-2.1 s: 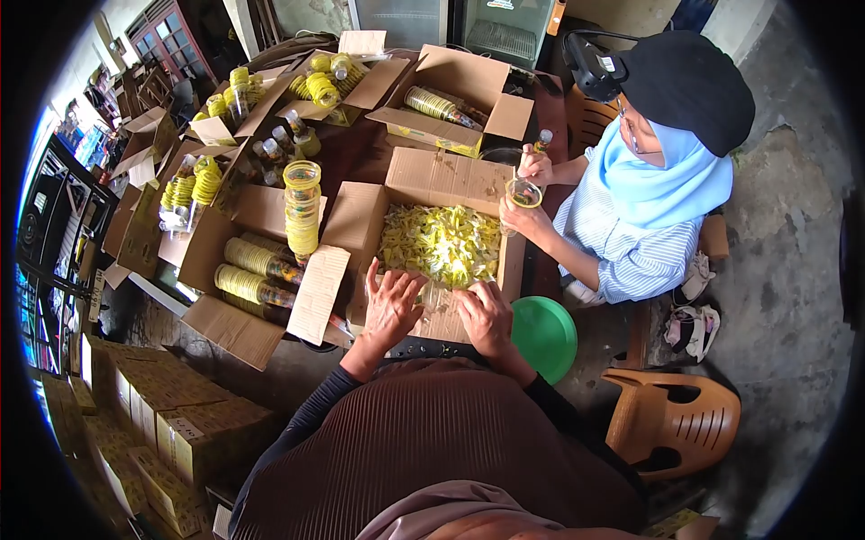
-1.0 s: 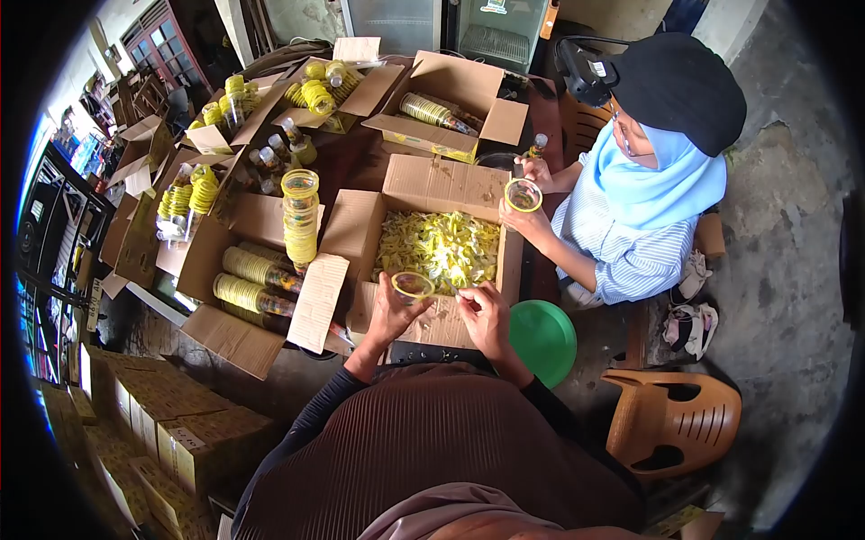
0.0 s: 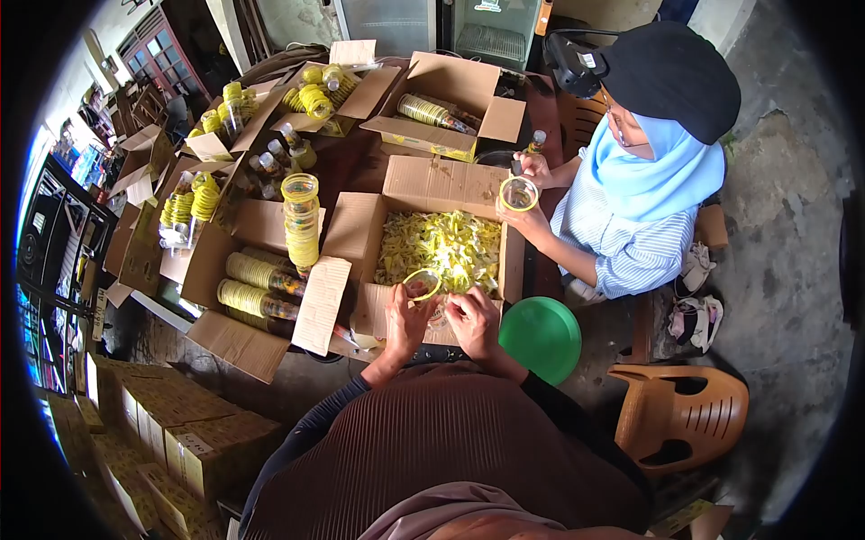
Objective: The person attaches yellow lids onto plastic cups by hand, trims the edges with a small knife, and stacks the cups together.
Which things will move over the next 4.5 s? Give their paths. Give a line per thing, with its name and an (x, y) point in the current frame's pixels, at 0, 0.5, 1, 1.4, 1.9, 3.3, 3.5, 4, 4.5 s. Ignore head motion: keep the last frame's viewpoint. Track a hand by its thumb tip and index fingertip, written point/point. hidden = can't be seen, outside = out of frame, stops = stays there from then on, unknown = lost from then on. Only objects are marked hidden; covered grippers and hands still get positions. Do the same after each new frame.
clear plastic cup with yellow rim: (420, 288) (430, 293) (431, 288) (430, 294) (428, 298) (432, 307) (432, 307) (432, 304) (410, 293)
left hand: (439, 294)/(416, 291) (444, 304)/(426, 294) (444, 296)/(425, 289) (436, 309)/(422, 274) (430, 313)/(422, 282) (431, 313)/(428, 288) (432, 312)/(428, 287) (437, 315)/(424, 288) (430, 299)/(398, 272)
right hand: (449, 301)/(452, 296) (452, 285)/(457, 280) (455, 291)/(459, 282) (463, 289)/(464, 281) (462, 293)/(461, 286) (458, 303)/(457, 294) (462, 302)/(462, 294) (459, 300)/(459, 295) (457, 307)/(457, 299)

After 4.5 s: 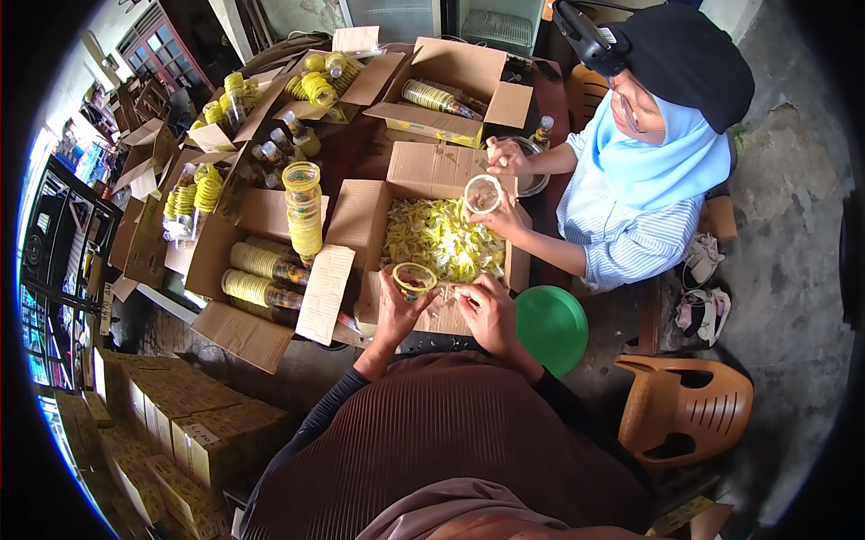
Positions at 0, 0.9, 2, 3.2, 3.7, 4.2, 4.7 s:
clear plastic cup with yellow rim: (414, 282) (428, 280) (428, 283) (430, 287) (426, 290) (394, 279) (266, 161)
small knife: (450, 292) (456, 292) hidden (460, 284) (468, 278) (463, 294) (465, 297)
left hand: (434, 288)/(401, 260) (434, 292)/(422, 283) (440, 293)/(426, 294) (432, 305)/(422, 297) (426, 305)/(416, 295) (402, 292)/(377, 263) (283, 169)/(248, 149)
right hand: (461, 296)/(460, 289) (459, 291)/(463, 286) (456, 291)/(460, 285) (466, 283)/(468, 277) (475, 279)/(477, 275) (472, 296)/(474, 294) (477, 302)/(478, 299)

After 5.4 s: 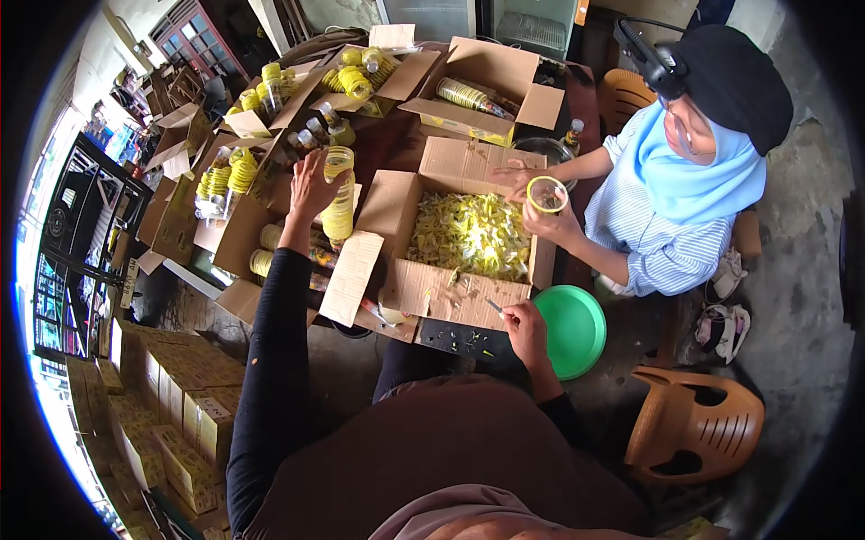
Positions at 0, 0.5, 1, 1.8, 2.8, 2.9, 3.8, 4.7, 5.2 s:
small knife: (496, 308) (511, 309) (545, 314) (486, 280) hidden hidden hidden (483, 291) (483, 291)
tall stack of yellow-rimmed cups: (338, 207) (339, 206) (336, 197) (341, 192) (351, 198) (351, 197) (312, 181) (383, 323) (413, 323)
left hand: (347, 170)/(327, 145) (346, 177)/(323, 151) (345, 212)/(309, 183) (356, 217)/(319, 180) (358, 233)/(322, 192) (356, 234)/(321, 194) (332, 217)/(316, 185) (327, 321)/(359, 293) (407, 356)/(399, 310)
right hand: (503, 312)/(506, 310) (519, 315)/(522, 312) (547, 320)/(552, 318) (483, 288)/(496, 286) (427, 246)/(428, 225) (403, 227)/(401, 206) (295, 127)/(311, 117) (464, 295)/(457, 295) (457, 328)/(447, 326)

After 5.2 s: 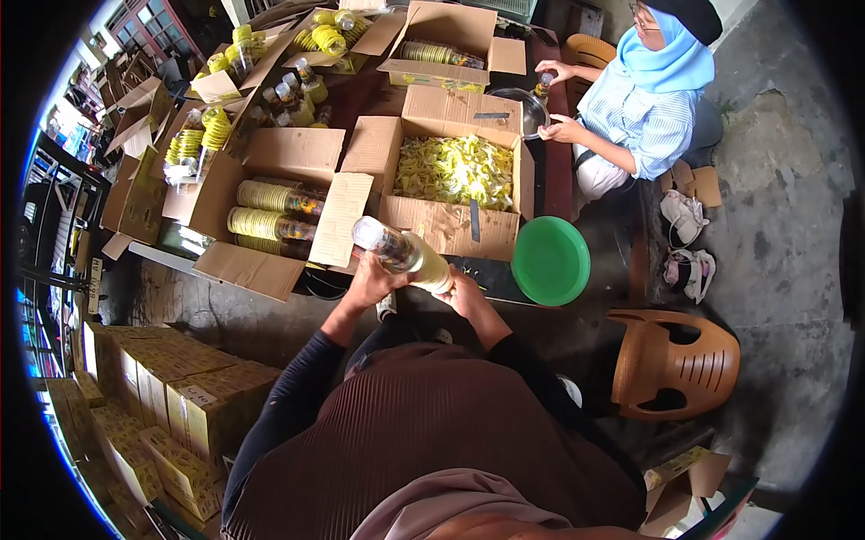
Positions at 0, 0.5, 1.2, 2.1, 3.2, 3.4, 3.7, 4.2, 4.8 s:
tall stack of yellow-rimmed cups: (409, 256) (444, 271) (447, 270) (396, 267) (408, 259) (408, 250) (398, 241) (427, 247) (431, 248)
left hand: (419, 277)/(405, 233) (457, 284)/(448, 244) (455, 286)/(450, 254) (365, 261)/(360, 247) (355, 223)/(395, 201) (351, 213)/(389, 195) (340, 191)/(368, 184) (372, 213)/(401, 198) (373, 216)/(400, 208)
right hand: (451, 260)/(439, 262) (427, 284)/(440, 256) (440, 284)/(453, 256) (456, 282)/(473, 249) (449, 327)/(500, 303) (448, 309)/(508, 279) (462, 308)/(498, 287) (466, 305)/(515, 271) (471, 286)/(505, 243)

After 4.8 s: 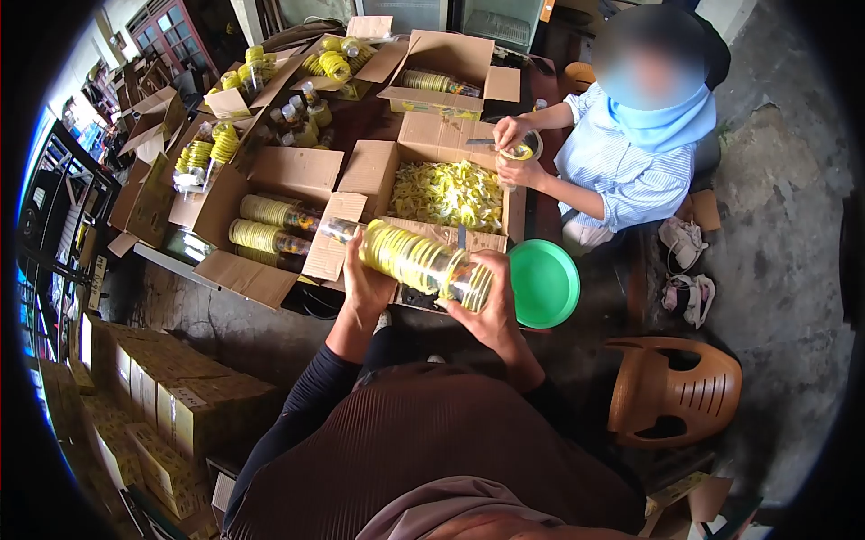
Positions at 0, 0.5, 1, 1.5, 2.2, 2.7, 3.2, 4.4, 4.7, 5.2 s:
tall stack of yellow-rimmed cups: (409, 259) (365, 248) (362, 207) (349, 181) (335, 176) (335, 175) (346, 175) (346, 186) stops
left hand: (358, 228)/(384, 222) (317, 217)/(343, 213) (329, 172)/(360, 171) (309, 169)/(335, 164) (295, 174)/(317, 165) (296, 179)/(316, 170) (309, 178)/(324, 172) (345, 207)/(315, 187) (347, 217)/(320, 193) (350, 214)/(329, 190)
right hand: (446, 296)/(477, 253) (412, 310)/(434, 226) (405, 227)/(402, 215) (410, 173)/(411, 154) (392, 178)/(391, 173) (389, 171)/(395, 170) (391, 169)/(411, 161) (373, 188)/(440, 163) (371, 192)/(437, 157) (373, 191)/(435, 154)

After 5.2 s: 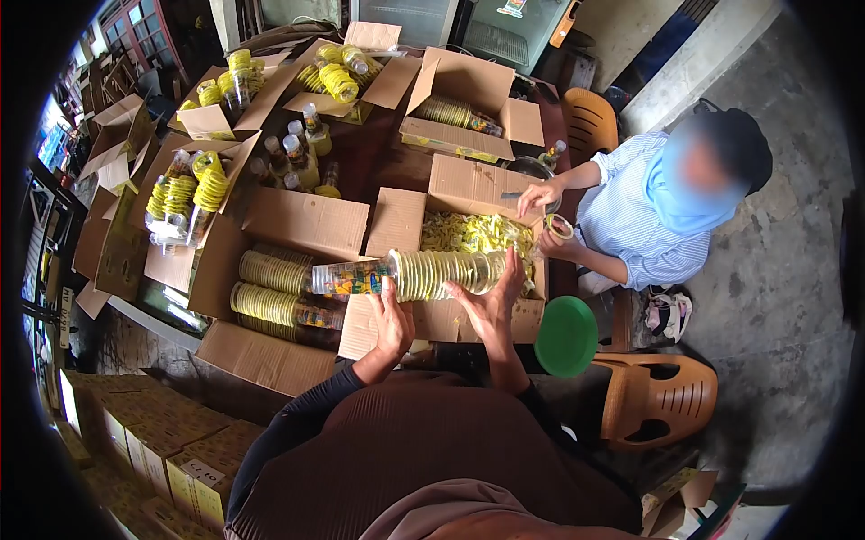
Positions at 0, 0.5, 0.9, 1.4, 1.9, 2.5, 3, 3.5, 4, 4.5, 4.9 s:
tall stack of yellow-rimmed cups: (412, 275) (421, 268) (422, 266) (418, 267) (406, 266) (402, 261) (411, 261) (428, 271) (428, 275) (405, 262) (406, 290)
short stack of yellow-rimmed cups: hidden hidden hidden hidden hidden hidden hidden hidden hidden (507, 297) (513, 263)
left hand: (403, 296)/(383, 276) (412, 293)/(392, 272) (416, 293)/(398, 269) (414, 291)/(395, 270) (378, 280)/(351, 258) (344, 242)/(375, 227) (347, 235)/(381, 226) (364, 235)/(395, 229) (414, 260)/(375, 230) (368, 239)/(406, 231) (341, 278)/(432, 258)

